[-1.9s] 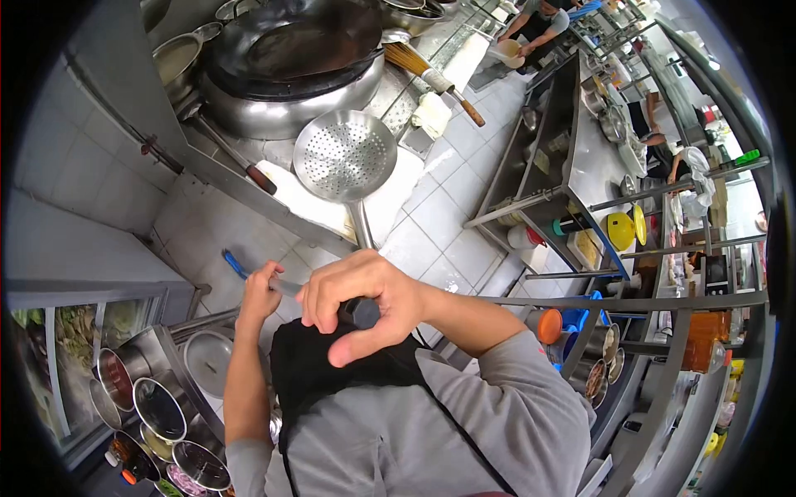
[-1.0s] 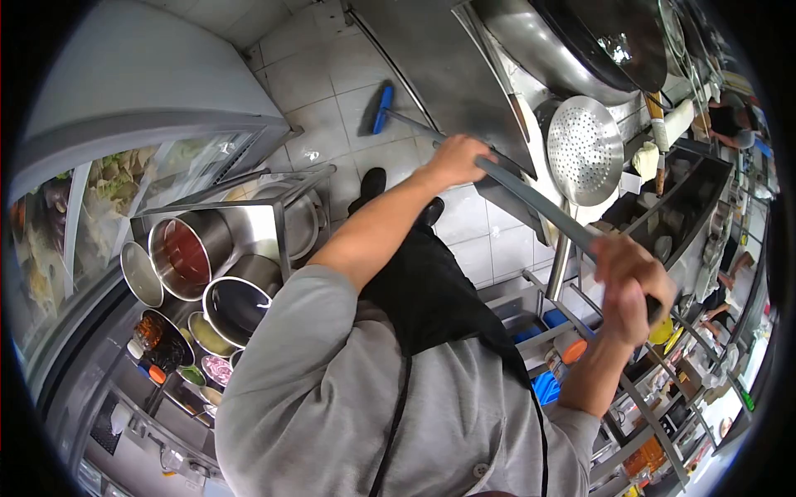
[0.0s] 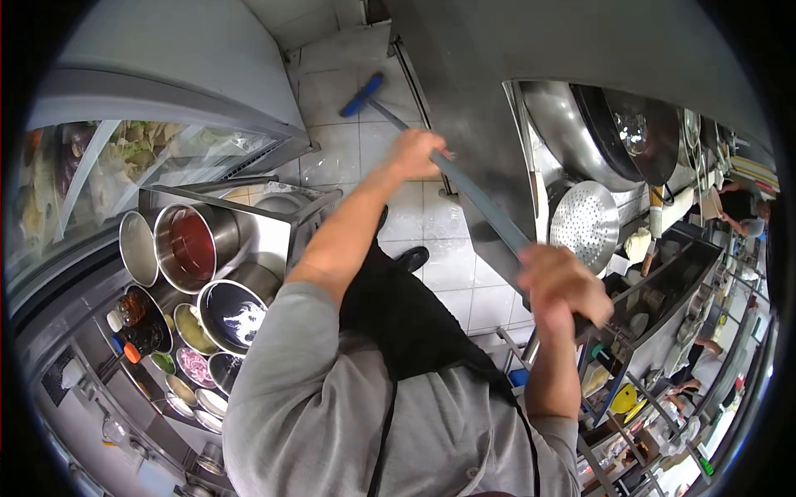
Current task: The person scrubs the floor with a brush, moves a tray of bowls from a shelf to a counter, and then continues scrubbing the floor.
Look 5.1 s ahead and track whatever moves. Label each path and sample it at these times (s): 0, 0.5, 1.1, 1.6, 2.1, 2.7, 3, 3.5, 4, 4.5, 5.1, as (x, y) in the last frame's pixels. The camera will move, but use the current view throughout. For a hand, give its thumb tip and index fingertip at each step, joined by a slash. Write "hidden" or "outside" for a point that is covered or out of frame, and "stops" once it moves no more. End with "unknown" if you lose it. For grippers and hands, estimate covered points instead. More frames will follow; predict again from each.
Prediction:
blue floor brush with long grey handle: (450, 168) (418, 118) (399, 95) (371, 83) (406, 163) (469, 330) (466, 344) (470, 337) (493, 387) (424, 211) (356, 87)
left hand: (443, 160)/(436, 156) (424, 115)/(416, 115) (402, 94)/(397, 92) (378, 83)/(378, 79) (410, 146)/(402, 144) (466, 281)/(457, 276) (458, 285)/(453, 280) (462, 290)/(448, 286) (487, 336)/(476, 331) (406, 178)/(408, 168) (357, 86)/(353, 82)
right hand: (547, 304)/(544, 302) (475, 179)/(484, 194) (419, 131)/(430, 145) (415, 126)/(422, 139) (435, 240)/(449, 260) (494, 440)/(498, 443) (501, 473)/(504, 466) (509, 438)/(519, 440) outside (499, 330)/(492, 332) (376, 116)/(390, 125)

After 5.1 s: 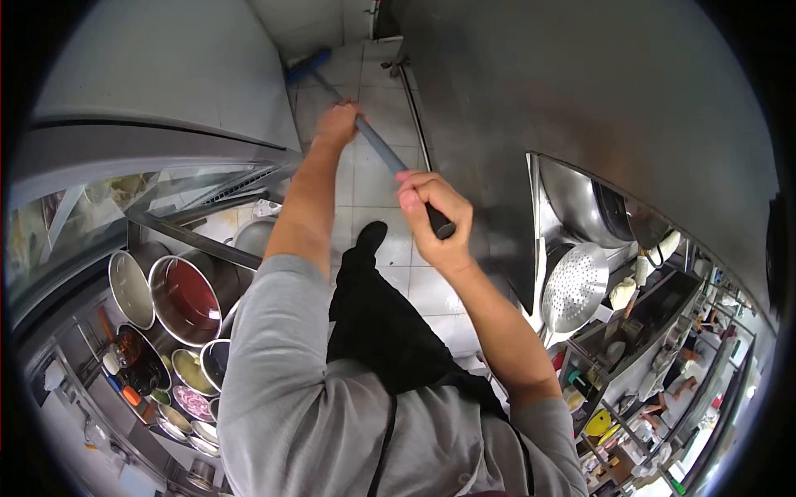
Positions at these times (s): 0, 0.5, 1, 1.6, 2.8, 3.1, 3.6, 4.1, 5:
blue floor brush with long grey handle: (371, 135) (405, 108) (387, 129) (378, 119) (416, 114) (383, 112) (441, 137) (430, 129) (380, 118)
left hand: (366, 122)/(362, 118) (388, 108)/(394, 101) (393, 116)/(383, 118) (377, 107)/(370, 108) (411, 111)/(412, 108) (381, 102)/(378, 100) (433, 137)/(436, 130) (423, 127)/(419, 124) (376, 113)/(376, 109)
right hand: (405, 200)/(416, 208) (525, 210)/(516, 215) (442, 186)/(459, 210) (428, 165)/(445, 186) (472, 168)/(462, 183) (444, 155)/(444, 169) (552, 184)/(537, 208) (529, 225)/(516, 232) (426, 174)/(427, 186)

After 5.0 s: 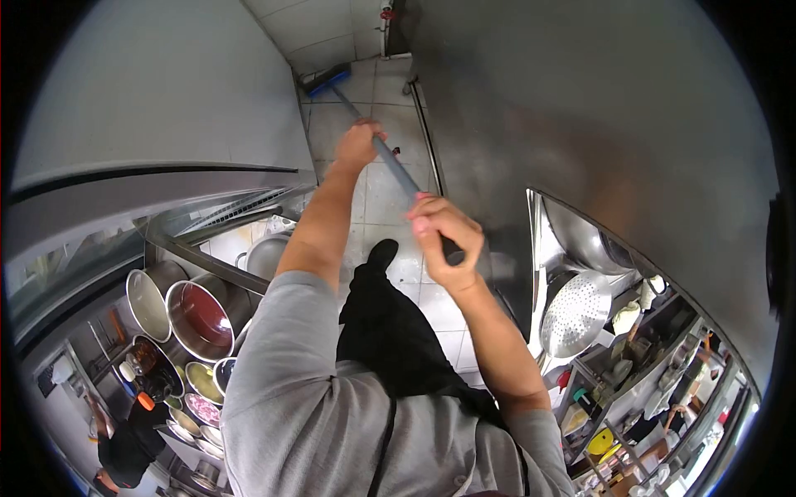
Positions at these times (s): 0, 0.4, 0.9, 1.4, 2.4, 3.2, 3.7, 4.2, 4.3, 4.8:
blue floor brush with long grey handle: (384, 152) (387, 156) (435, 256) (464, 408) (404, 356) (455, 447) (460, 455) (453, 437) (460, 447) (483, 476)
left hand: (383, 141)/(383, 137) (385, 144)/(385, 140) (435, 216)/(425, 214) (467, 362)/(458, 356) (399, 297)/(390, 290) (460, 414)/(450, 404) (460, 428)/(452, 417) (441, 392)/(436, 385) (453, 408)/(444, 400) (484, 447)/(477, 439)
right hand: (421, 220)/(423, 230) (426, 221)/(427, 232) (465, 352)/(464, 360) (471, 486)/(472, 490) (420, 444)/(427, 446) outside outside outside outside outside

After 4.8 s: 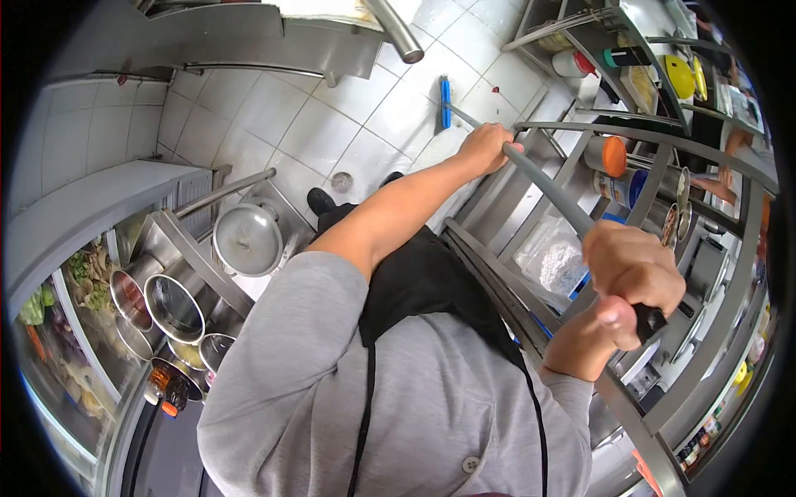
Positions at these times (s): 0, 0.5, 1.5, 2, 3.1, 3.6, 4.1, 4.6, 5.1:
blue floor brush with long grey handle: (522, 163) (442, 161) (169, 96) (154, 97) (161, 107) (163, 110) (167, 112) (163, 105) (166, 94)
left hand: (521, 151)/(503, 152) (422, 153)/(417, 149) (192, 95)/(187, 91) (177, 91)/(175, 90) (190, 103)/(185, 107) (189, 113)/(186, 110) (188, 116)/(187, 114) (179, 105)/(175, 102) (177, 100)/(177, 95)
right hand: (599, 327)/(620, 301) (643, 344)/(640, 299) (169, 97)/(177, 84) (151, 89)/(157, 84) (151, 91)/(157, 87) (156, 94)/(164, 89) (163, 97)/(170, 92) (158, 98)/(167, 93) (154, 102)/(165, 88)

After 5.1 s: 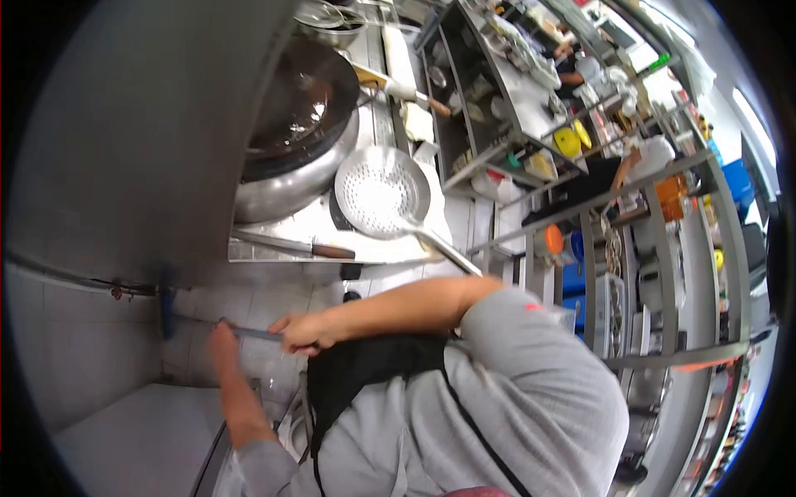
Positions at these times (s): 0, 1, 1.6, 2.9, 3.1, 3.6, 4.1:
blue floor brush with long grey handle: (244, 332) (305, 339) (355, 335) (268, 340) (245, 338) (218, 324) (231, 343)
left hand: (233, 331)/(229, 325) (293, 335)/(288, 329) (342, 326)/(336, 324) (262, 335)/(261, 332) (241, 332)/(236, 325) (220, 314)/(214, 308) (236, 335)/(229, 333)
right hand: (286, 351)/(270, 333) (370, 347)/(355, 333) (434, 342)/(415, 329) (322, 348)/(312, 336) (292, 350)/(285, 339) (252, 340)/(249, 328) (270, 352)/(266, 343)

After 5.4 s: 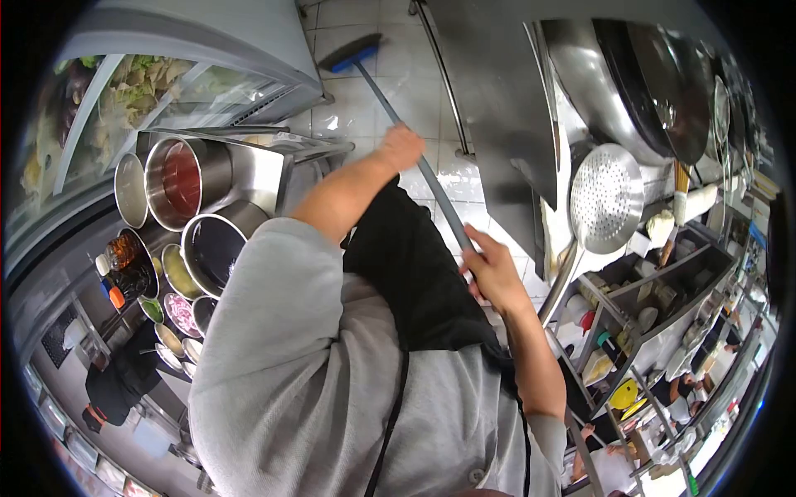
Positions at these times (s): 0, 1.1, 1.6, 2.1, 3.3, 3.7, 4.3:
blue floor brush with long grey handle: (423, 164) (403, 142) (375, 61) (399, 47) (427, 37) (398, 31) (382, 13)
left hand: (411, 155)/(409, 153) (404, 119)/(397, 110) (388, 54)/(375, 42) (413, 44)/(401, 42) (482, 82)/(461, 80) (423, 41)/(408, 43) (398, 27)/(388, 28)
right hand: (465, 258)/(466, 232) (410, 251)/(424, 220) (368, 104)/(375, 105) (401, 76)/(411, 86) (467, 97)/(487, 114) (403, 45)/(416, 53) (389, 20)/(409, 29)

